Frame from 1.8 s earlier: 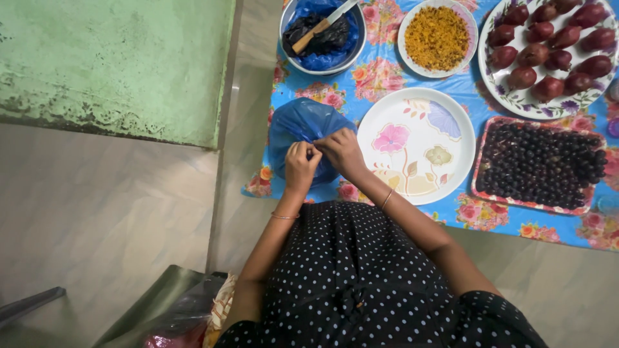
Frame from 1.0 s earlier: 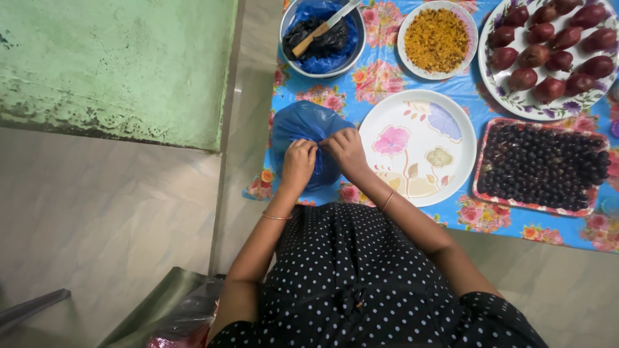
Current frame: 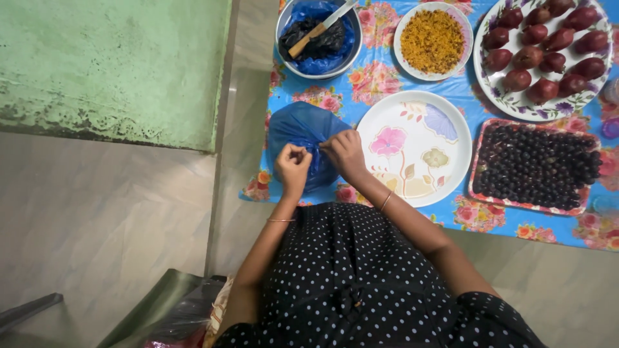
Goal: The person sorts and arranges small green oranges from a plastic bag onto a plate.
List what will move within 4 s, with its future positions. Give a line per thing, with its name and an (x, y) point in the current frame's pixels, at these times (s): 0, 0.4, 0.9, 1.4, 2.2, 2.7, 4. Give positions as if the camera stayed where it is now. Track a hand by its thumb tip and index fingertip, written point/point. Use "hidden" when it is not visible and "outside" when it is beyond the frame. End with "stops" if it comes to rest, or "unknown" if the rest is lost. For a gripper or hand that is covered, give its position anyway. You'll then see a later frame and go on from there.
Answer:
left hand: (307, 151)/(303, 152) (316, 149)/(314, 149) (317, 146)/(314, 145) (318, 147)/(315, 149) (321, 151)/(319, 146) (325, 152)/(320, 150) (325, 141)/(320, 147)
right hand: (322, 150)/(325, 145) (323, 149)/(324, 145) (324, 149)/(327, 146) (323, 147)/(326, 144) (330, 144)/(335, 131) (331, 153)/(333, 148) (331, 147)/(333, 148)

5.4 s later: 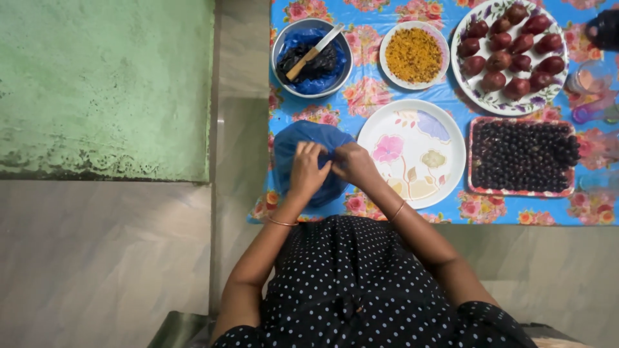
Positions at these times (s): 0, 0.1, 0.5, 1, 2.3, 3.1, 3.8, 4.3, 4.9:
left hand: (329, 161)/(325, 151) (329, 162)/(333, 138) (323, 164)/(322, 160) (321, 165)/(324, 161) stops

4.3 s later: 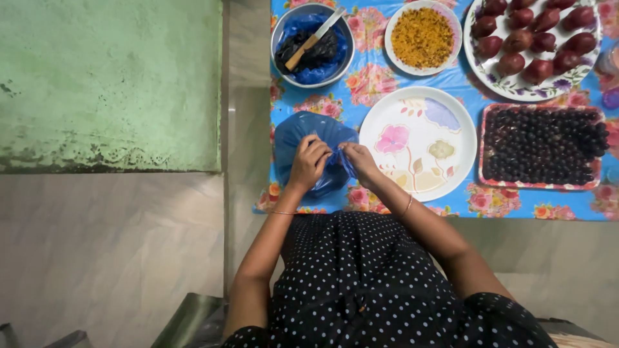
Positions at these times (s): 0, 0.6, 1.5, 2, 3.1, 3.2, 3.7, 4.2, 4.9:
blue plastic bag of oranges: (314, 153) (311, 152) (311, 153) (313, 150) (307, 155) (310, 154) (304, 147) (307, 152) (295, 157)
left hand: (329, 154)/(328, 151) (327, 156)/(327, 152) (328, 156)/(328, 152) (321, 145)/(313, 136) (313, 201)/(312, 196) (321, 201)/(316, 199) (292, 171)/(261, 134) (286, 180)/(266, 140) (303, 201)/(266, 175)
right hand: (342, 147)/(338, 152) (340, 148)/(342, 145) (343, 148)/(349, 145) (357, 153)/(354, 153) (361, 153)/(362, 155) (345, 161)/(339, 162) (325, 146)/(306, 98) (341, 144)/(325, 114) (346, 166)/(334, 141)

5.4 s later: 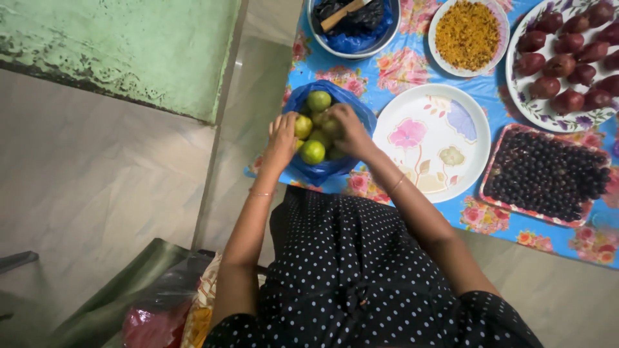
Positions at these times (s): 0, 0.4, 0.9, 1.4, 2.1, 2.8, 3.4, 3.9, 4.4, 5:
yellowish-green orange: (302, 127) (301, 125) (310, 124) (384, 135) (414, 113) (410, 106) stops
large olive-green orange: (333, 126) (368, 110) (351, 116) (351, 104) stops
bright green orange: (312, 152) (312, 152) (312, 152) (312, 152) (304, 139) (352, 136) (384, 147) (344, 148) (386, 142) (408, 149)
yellow orange: (298, 147) (298, 147) (298, 147) (298, 147) (298, 147) (298, 147) (298, 147) (298, 147) (328, 131) (353, 141)
left hand: (298, 138)/(297, 114) (306, 137)/(300, 113) (316, 142)/(296, 117) (339, 149)/(341, 115) (312, 156)/(299, 130) (355, 155)/(340, 126) (368, 162)/(380, 141) (295, 160)/(298, 135) (327, 150)/(321, 117) (337, 129)/(352, 139)
right hand: (337, 139)/(328, 114) (373, 123)/(369, 96) (346, 134)/(349, 101) (378, 150)/(391, 123) (402, 128)/(429, 103) (399, 118)/(424, 97) (370, 165)/(380, 144) (343, 169)/(342, 139) (386, 158)/(381, 136) (400, 155)/(396, 143)

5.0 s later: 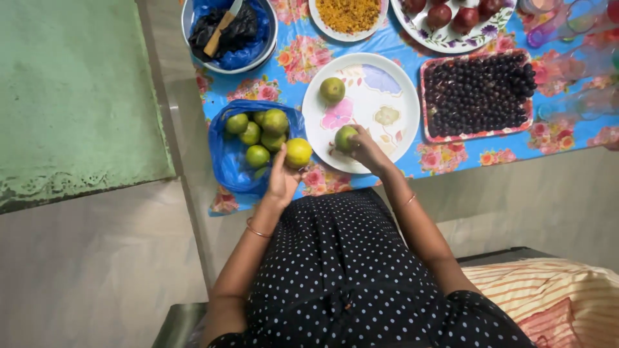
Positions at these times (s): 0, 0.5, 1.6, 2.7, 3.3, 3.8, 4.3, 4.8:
yellowish-green orange: (333, 90) (333, 90) (333, 90) (333, 90) (349, 92) (357, 92) stops
bright green orange: (347, 139) (331, 125) (330, 120) (324, 139) (324, 139) (324, 139) (320, 140) (318, 135)
yellow orange: (297, 153) (301, 163) (314, 167) (312, 170) (316, 120) (325, 107) (319, 112) (315, 110)
left hand: (280, 145)/(300, 146) (289, 158)/(299, 153) (324, 174)/(311, 153) (328, 178)/(313, 155) (328, 133)/(316, 106) (328, 121)/(327, 94) (330, 145)/(309, 123) (325, 143)/(312, 119)
right hand: (351, 138)/(343, 126) (326, 138)/(336, 113) (327, 132)/(341, 108) (356, 108)/(356, 104) (346, 103)/(346, 78) (351, 104)/(355, 75) (323, 125)/(310, 101) (325, 118)/(312, 95)

